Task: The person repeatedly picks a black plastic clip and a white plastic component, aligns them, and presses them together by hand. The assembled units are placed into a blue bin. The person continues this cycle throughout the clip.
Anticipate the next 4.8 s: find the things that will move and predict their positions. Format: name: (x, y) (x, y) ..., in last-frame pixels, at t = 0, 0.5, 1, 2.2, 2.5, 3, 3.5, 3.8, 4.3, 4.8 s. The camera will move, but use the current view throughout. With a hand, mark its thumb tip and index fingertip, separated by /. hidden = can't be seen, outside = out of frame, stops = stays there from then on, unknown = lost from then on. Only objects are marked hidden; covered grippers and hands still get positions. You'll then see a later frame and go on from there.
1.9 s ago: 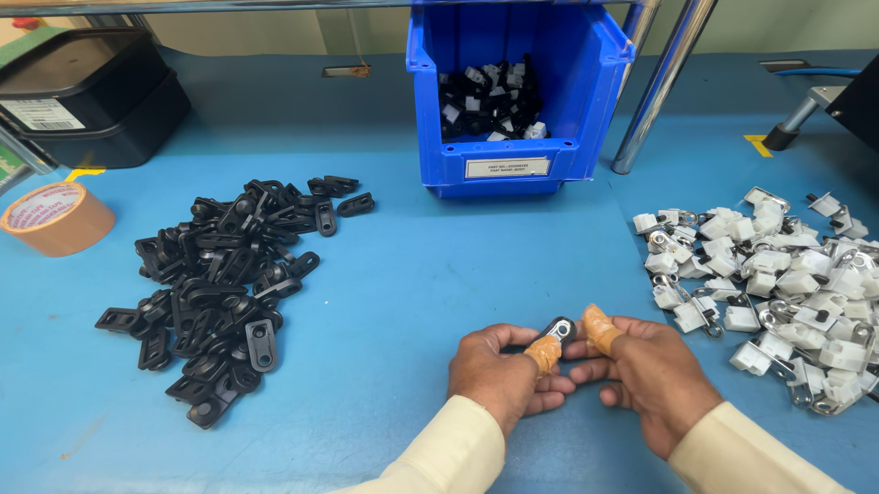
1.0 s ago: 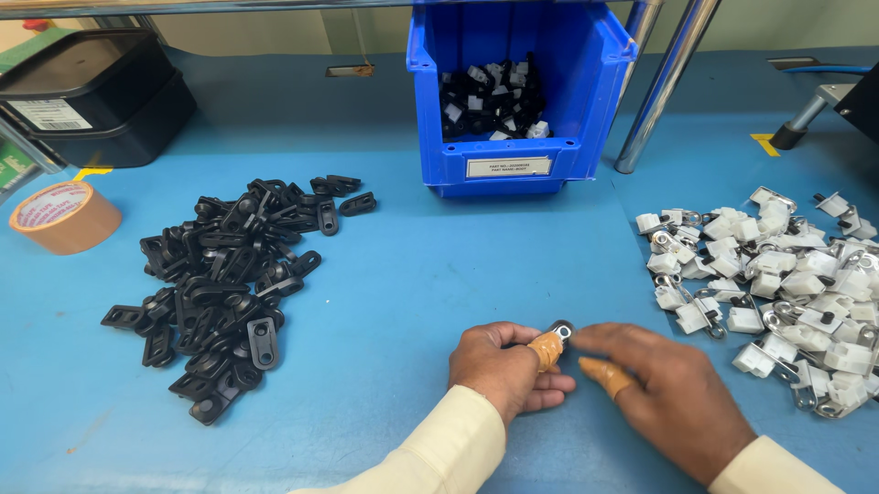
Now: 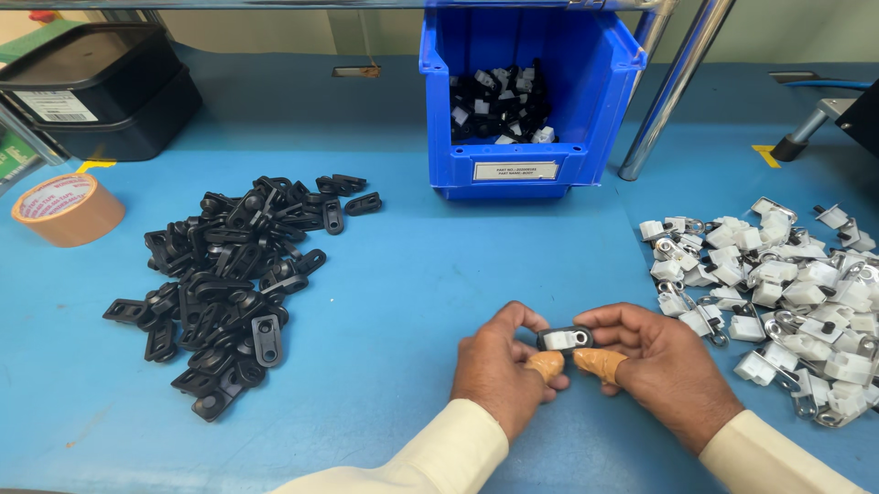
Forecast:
black clip with white and metal insert: (564, 338) (514, 74) hidden hidden hidden hidden hidden hidden hidden hidden
black plastic clip: (363, 204) (363, 204) (363, 204) (485, 340) (494, 354) (494, 356) (494, 357) (498, 359) (536, 353) (524, 351)
white plastic component with metal plate: (696, 322) (696, 322) (696, 322) (634, 338) (578, 310) (589, 285) (617, 285) (598, 305) (565, 325) (539, 336)
left hand: (545, 369)/(541, 331) (456, 342)/(449, 328) (310, 213)/(303, 192) (475, 356)/(477, 327) (487, 358)/(481, 339) (475, 362)/(476, 347) (477, 362)/(475, 343) (477, 356)/(474, 349) (510, 349)/(502, 343) (507, 359)/(505, 358)
right hand: (585, 357)/(578, 329) (574, 202)/(574, 177) (548, 379)/(533, 358) (638, 350)/(634, 332) (575, 307)/(573, 288) (583, 301)/(601, 275) (609, 302)/(636, 285) (590, 316)/(606, 287) (570, 339)/(564, 310) (552, 359)/(540, 316)

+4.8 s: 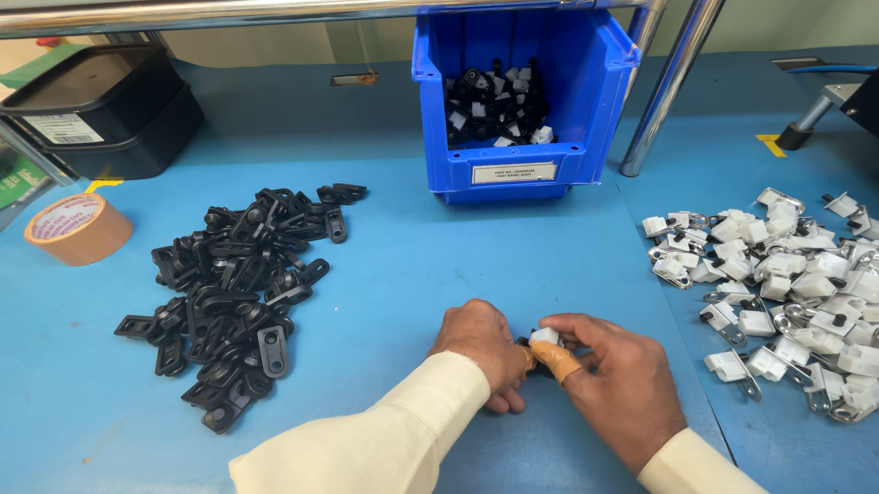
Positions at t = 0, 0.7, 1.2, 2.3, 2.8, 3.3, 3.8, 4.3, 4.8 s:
white plastic component with metal plate: (544, 338) (525, 346) (528, 328) (529, 328) (524, 340) (517, 338) (526, 351) (523, 345) (528, 343)
left hand: (513, 361)/(511, 360) (495, 338)/(509, 350) (519, 372)/(517, 371) (507, 360)/(521, 345) (541, 358)/(515, 361) (523, 370)/(510, 327) (535, 376)/(522, 337) (535, 371)/(523, 333) (539, 366)/(522, 337)
right hand: (559, 360)/(545, 317) (548, 355)/(524, 328) (545, 341)/(519, 317) (531, 328)/(528, 322) (538, 328)/(531, 325) (545, 326)/(541, 343) (569, 352)/(541, 344) (554, 353)/(545, 358) (569, 368)/(550, 354)

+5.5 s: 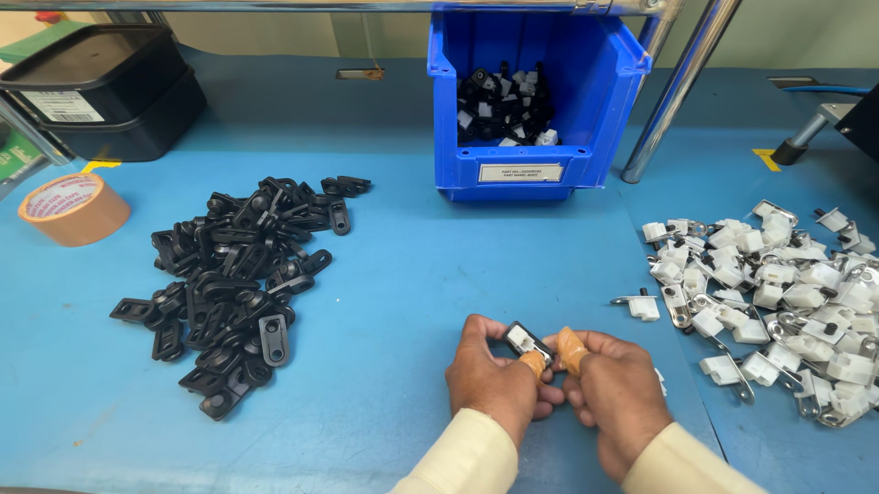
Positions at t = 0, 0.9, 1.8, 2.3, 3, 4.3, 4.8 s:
white plastic component with metal plate: (523, 340) (533, 355) (541, 329) (542, 347) (540, 345) hidden hidden
white plastic component with metal plate: (641, 307) (641, 307) (641, 307) (641, 307) (641, 307) (641, 307) (609, 324)
left hand: (537, 355)/(512, 336) (518, 362)/(524, 347) (525, 368)/(530, 347) (524, 378)/(530, 360) (534, 356)/(529, 363) (452, 370)/(447, 353) (315, 262)/(317, 248)
right hand: (568, 348)/(548, 346) (559, 341)/(551, 346) (572, 338)/(554, 336) (555, 330)/(554, 340) (571, 333)/(555, 335) (640, 221)/(631, 202) (605, 327)/(585, 300)

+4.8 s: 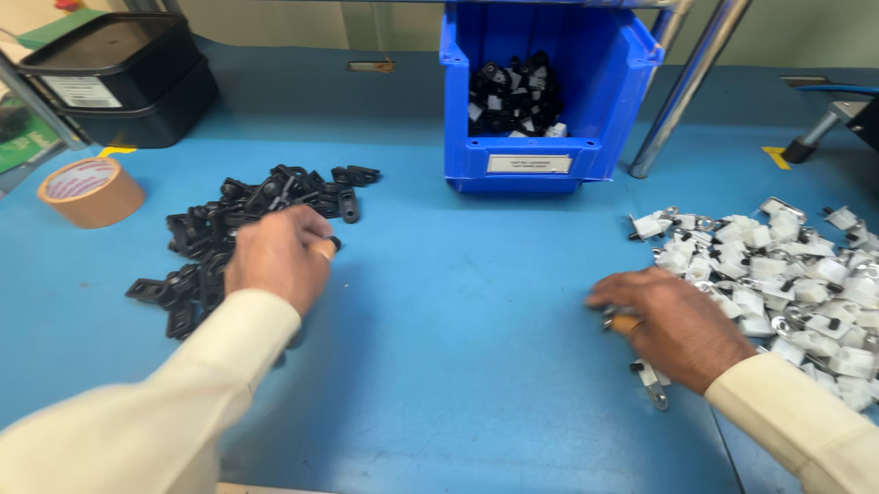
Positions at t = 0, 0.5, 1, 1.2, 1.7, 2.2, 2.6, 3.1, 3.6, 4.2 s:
black plastic clip: hidden (336, 233) (441, 308) (444, 315) (521, 350) (529, 354) (538, 384) (536, 386) (533, 375) (529, 368)
white plastic component with metal plate: (613, 316) (596, 308) (561, 311) (568, 316) (572, 319) (558, 337) (550, 346) (544, 353) (549, 359) (540, 354)
left hand: (324, 249)/(326, 236) (334, 221)/(332, 208) (428, 307)/(428, 300) (429, 330)/(423, 308) (517, 367)/(508, 363) (531, 370)/(505, 350) (517, 369)/(501, 374) (503, 361)/(508, 376) (508, 361)/(510, 384) (501, 361)/(508, 384)
right hand: (609, 320)/(590, 293) (575, 316)/(581, 284) (556, 326)/(564, 287) (567, 331)/(571, 296) (570, 333)/(576, 309) (559, 354)/(562, 325) (548, 361)/(558, 325) (543, 372)/(552, 328) (551, 380)/(559, 339) (545, 376)/(546, 335)

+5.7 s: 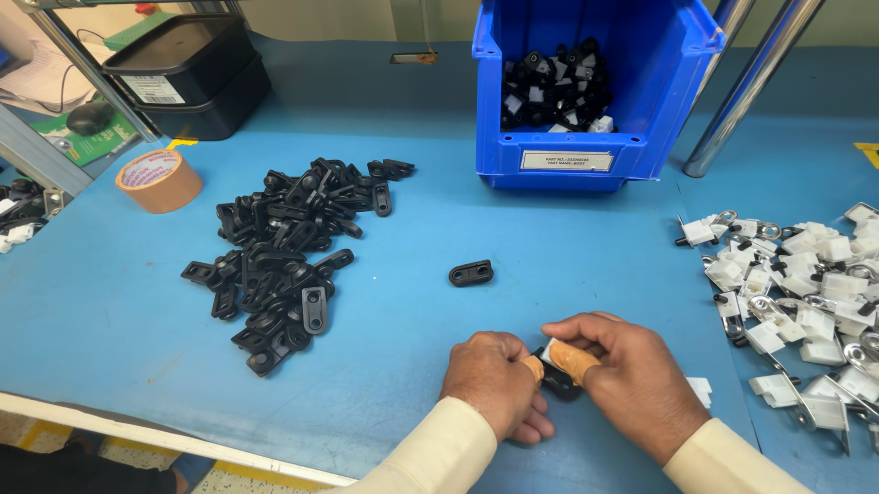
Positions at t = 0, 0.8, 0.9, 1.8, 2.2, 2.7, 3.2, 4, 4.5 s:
black plastic clip: (556, 375) (551, 364) (551, 364) (555, 371) (548, 366) (552, 354) (548, 349) (562, 357) (560, 336)
white plastic component with metal plate: (552, 353) (558, 361) (559, 362) (548, 361) (542, 360) (551, 351) (547, 346) (573, 359) (564, 331)
left hand: (518, 369)/(538, 379) (553, 384)/(552, 349) (564, 390)/(552, 350) (548, 383)/(547, 342) (551, 378)/(543, 350) (549, 375)/(546, 339) (544, 373)/(541, 340) (534, 370)/(557, 345) (541, 353)/(556, 353)
right hand: (570, 359)/(548, 334) (576, 346)/(563, 339) (574, 346)/(565, 340) (574, 355)/(571, 366) (596, 373)/(571, 343) (592, 382)/(572, 370) (581, 368)/(571, 367) (606, 337)/(584, 349) (597, 348)/(583, 358)

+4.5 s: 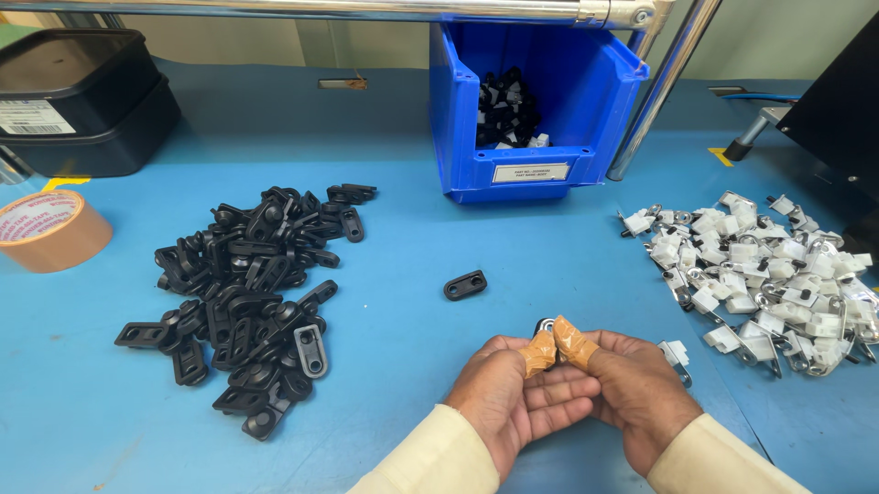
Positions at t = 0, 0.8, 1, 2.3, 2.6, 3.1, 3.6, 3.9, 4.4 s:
black plastic clip: (544, 333) (545, 334) (541, 335) (547, 352) (541, 361) (533, 363) (533, 352) (538, 352) (539, 341)
white plastic component with metal plate: (547, 328) (547, 329) (543, 330) (550, 347) (554, 362) (547, 355) (539, 347) (540, 343) (541, 336)
left hand: (537, 352)/(547, 350) (542, 359)/(541, 350) (541, 342)/(540, 351) (535, 371)/(532, 359) (552, 365)/(539, 361) (546, 367)/(532, 358) (526, 367)/(519, 355) (524, 367)/(526, 352) (542, 359)/(531, 352)
right hand: (576, 339)/(563, 350) (574, 359)/(553, 352) (575, 355)/(553, 355) (570, 330)/(556, 341) (552, 342)/(549, 344) (547, 341)/(540, 345) (552, 308)/(538, 322) (539, 326)/(535, 337) (570, 301)/(557, 323)

